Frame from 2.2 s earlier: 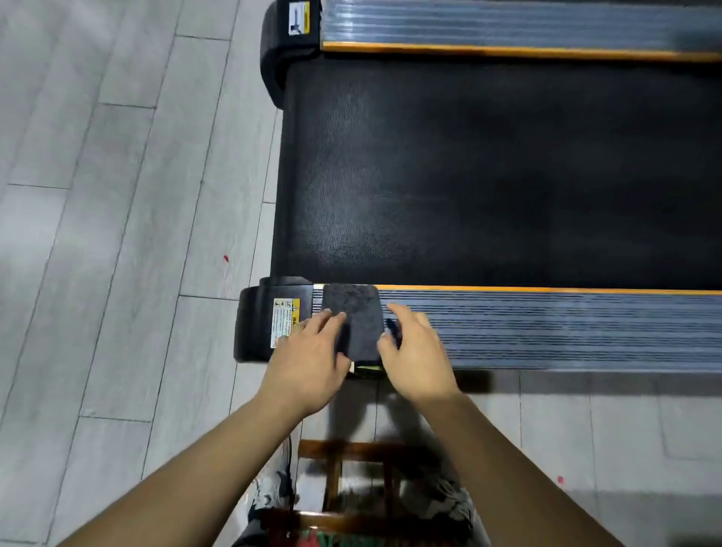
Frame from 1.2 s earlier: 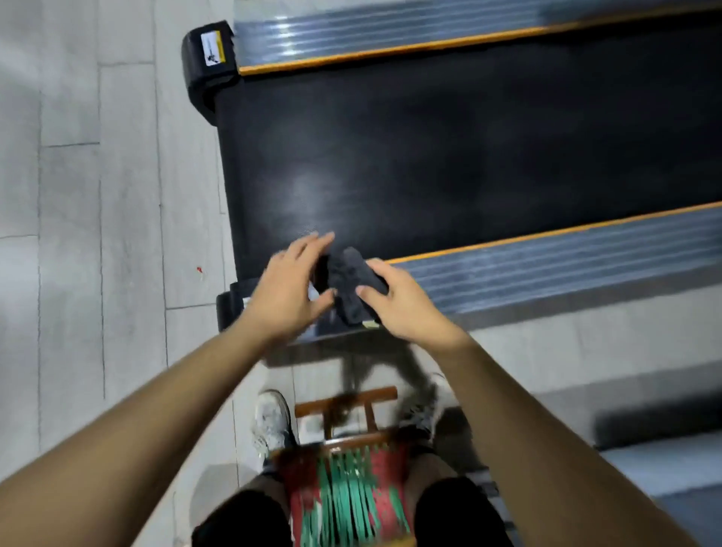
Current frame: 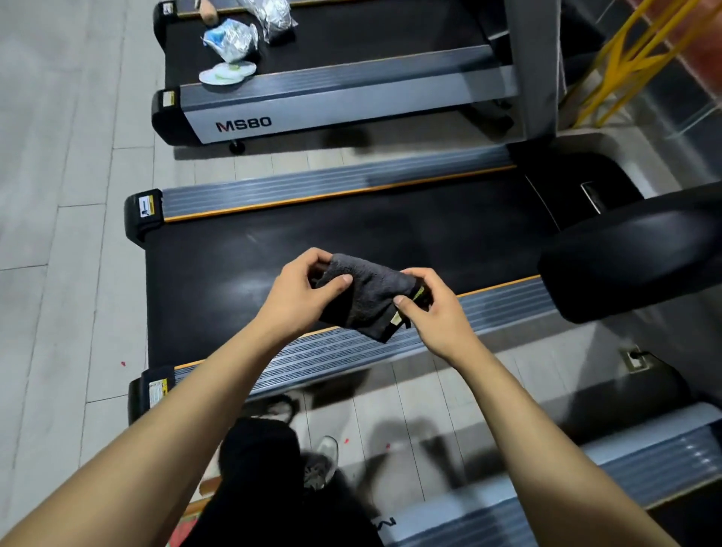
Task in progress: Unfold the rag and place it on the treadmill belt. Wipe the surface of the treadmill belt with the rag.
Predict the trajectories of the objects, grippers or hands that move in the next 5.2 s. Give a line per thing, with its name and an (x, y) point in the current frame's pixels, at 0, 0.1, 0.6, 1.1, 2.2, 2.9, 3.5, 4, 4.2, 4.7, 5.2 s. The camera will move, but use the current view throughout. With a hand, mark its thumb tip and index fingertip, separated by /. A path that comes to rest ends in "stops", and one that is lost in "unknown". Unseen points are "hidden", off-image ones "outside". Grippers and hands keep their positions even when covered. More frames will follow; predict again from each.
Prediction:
dark gray rag: (369, 295) (366, 290) (355, 286) (382, 282) (496, 262) (504, 235) (511, 206) (509, 181) (501, 184) (509, 179) (512, 180)
left hand: (349, 276)/(343, 271) (346, 273)/(340, 268) (334, 283)/(334, 277) (366, 278)/(367, 273) (480, 253)/(483, 245) (482, 216)/(482, 206) (481, 209)/(481, 196) stops
right hand: (397, 299)/(399, 278) (394, 291)/(398, 272) (378, 279)/(377, 267) (402, 278)/(401, 269) (512, 256)/(513, 250) (515, 243)/(517, 235) (510, 212)/(515, 201) (504, 186)/(505, 177) (492, 193)/(491, 184) (508, 185)/(514, 171) (513, 185)/(517, 172)

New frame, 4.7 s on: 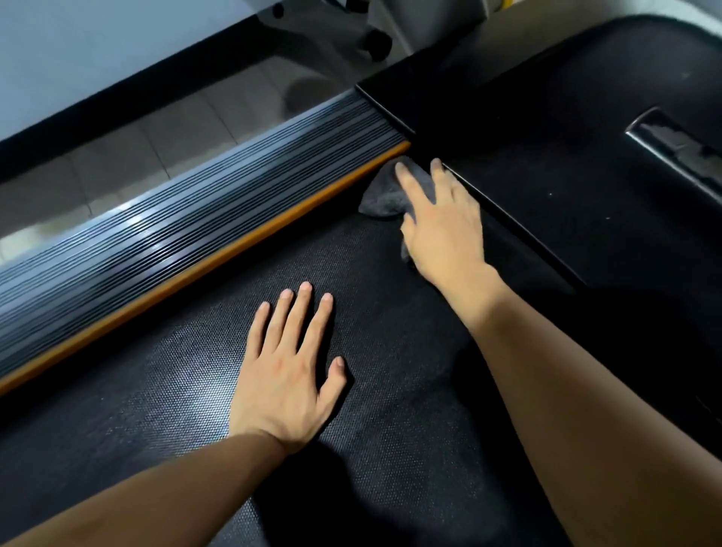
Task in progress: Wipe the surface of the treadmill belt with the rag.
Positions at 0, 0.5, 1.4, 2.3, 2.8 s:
dark gray rag: (404, 197) (413, 196) (354, 263) (401, 286) (436, 279)
right hand: (407, 215)/(407, 165) (422, 209)/(420, 165) (375, 283)/(349, 243) (416, 315)/(403, 265) (442, 313)/(436, 261)

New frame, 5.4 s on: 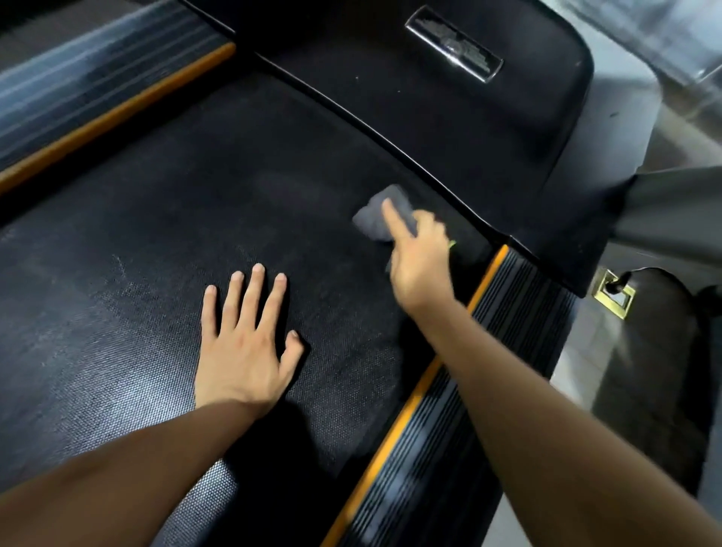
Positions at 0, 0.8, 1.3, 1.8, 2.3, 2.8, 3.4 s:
dark gray rag: (393, 221) (386, 266) (333, 310) (376, 292) (417, 255) (351, 316) (164, 167)
left hand: (290, 333)/(274, 279) (292, 331)/(276, 277) (290, 332)/(274, 277) (290, 330)/(273, 276) (292, 329)/(276, 276) (108, 326)/(90, 275) (81, 315)/(55, 263)
right hand: (398, 246)/(380, 205) (416, 282)/(391, 243) (352, 331)/(328, 297) (402, 317)/(382, 275) (425, 285)/(422, 238) (367, 338)/(352, 297) (184, 184)/(162, 144)

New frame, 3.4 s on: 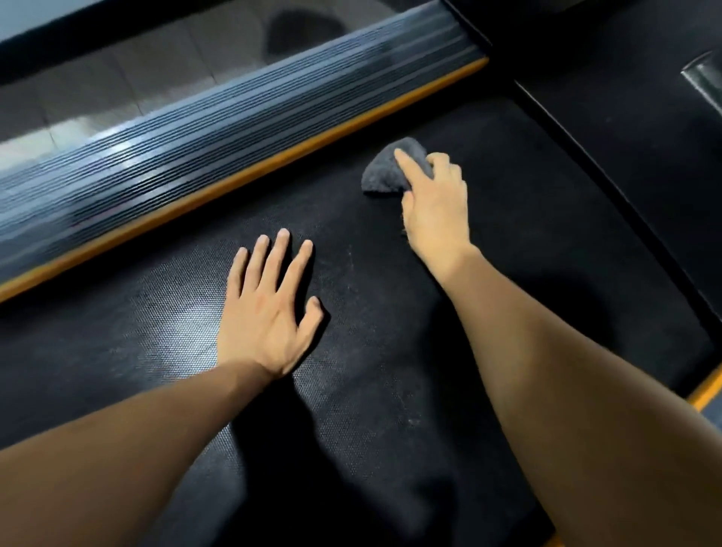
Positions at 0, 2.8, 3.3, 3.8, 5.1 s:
dark gray rag: (402, 174) (481, 326) (512, 349) (578, 360) (434, 443)
left hand: (314, 296)/(302, 243) (350, 441)/(333, 378) (352, 442)/(334, 379) (356, 442)/(337, 379) (237, 367)/(232, 312)
right hand: (413, 194)/(409, 152) (493, 353)/(486, 325) (523, 385)/(519, 331) (591, 400)/(597, 343) (435, 486)/(435, 428)

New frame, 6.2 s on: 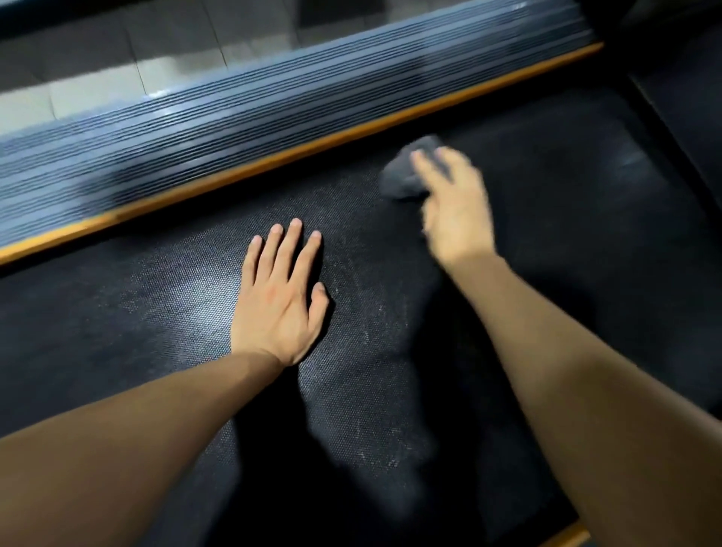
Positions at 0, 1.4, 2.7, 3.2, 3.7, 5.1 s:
dark gray rag: (420, 174) (333, 194) (279, 331) (319, 372) (336, 397) (536, 424)
left hand: (318, 283)/(309, 234) (254, 420)/(246, 359) (254, 422)/(246, 364) (257, 424)/(247, 364) (255, 424)/(246, 364) (350, 546)/(348, 464)
right hand: (410, 190)/(416, 162) (346, 225)/(332, 182) (308, 355)/(279, 315) (345, 399)/(320, 359) (364, 428)/(349, 383) (555, 460)/(547, 413)

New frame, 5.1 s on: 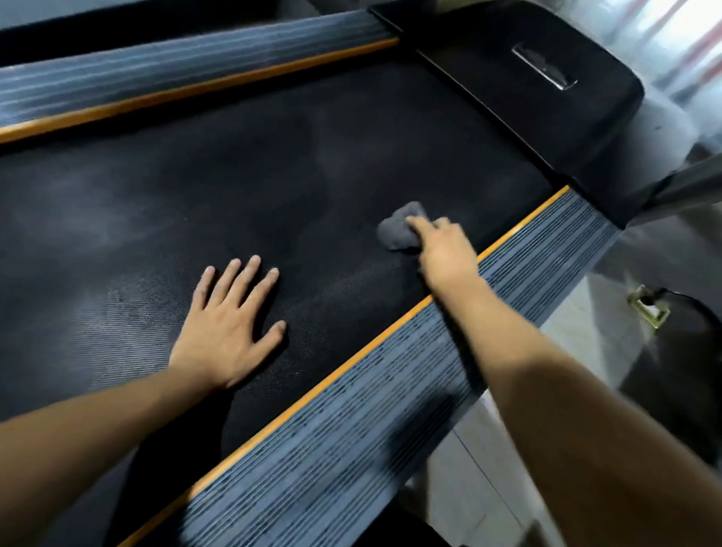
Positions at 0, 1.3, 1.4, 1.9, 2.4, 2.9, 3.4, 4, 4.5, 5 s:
dark gray rag: (407, 231) (306, 302) (293, 292) (164, 150) (62, 166) (26, 211) (36, 241) (54, 279) (231, 208) (228, 210)
left hand: (282, 323)/(272, 273) (199, 319)/(197, 278) (137, 307)/(138, 267) (21, 267)/(9, 224) (17, 263)/(3, 229) (2, 258)/outside outside outside (46, 393)/(26, 340) (50, 386)/(30, 337)
right hand: (427, 253)/(412, 220) (307, 332)/(305, 289) (296, 321)/(293, 278) (170, 170)/(166, 138) (80, 170)/(66, 149) (50, 223)/(16, 193) (52, 272)/(20, 235) (78, 308)/(40, 273) (249, 232)/(234, 195) (240, 230)/(228, 195)

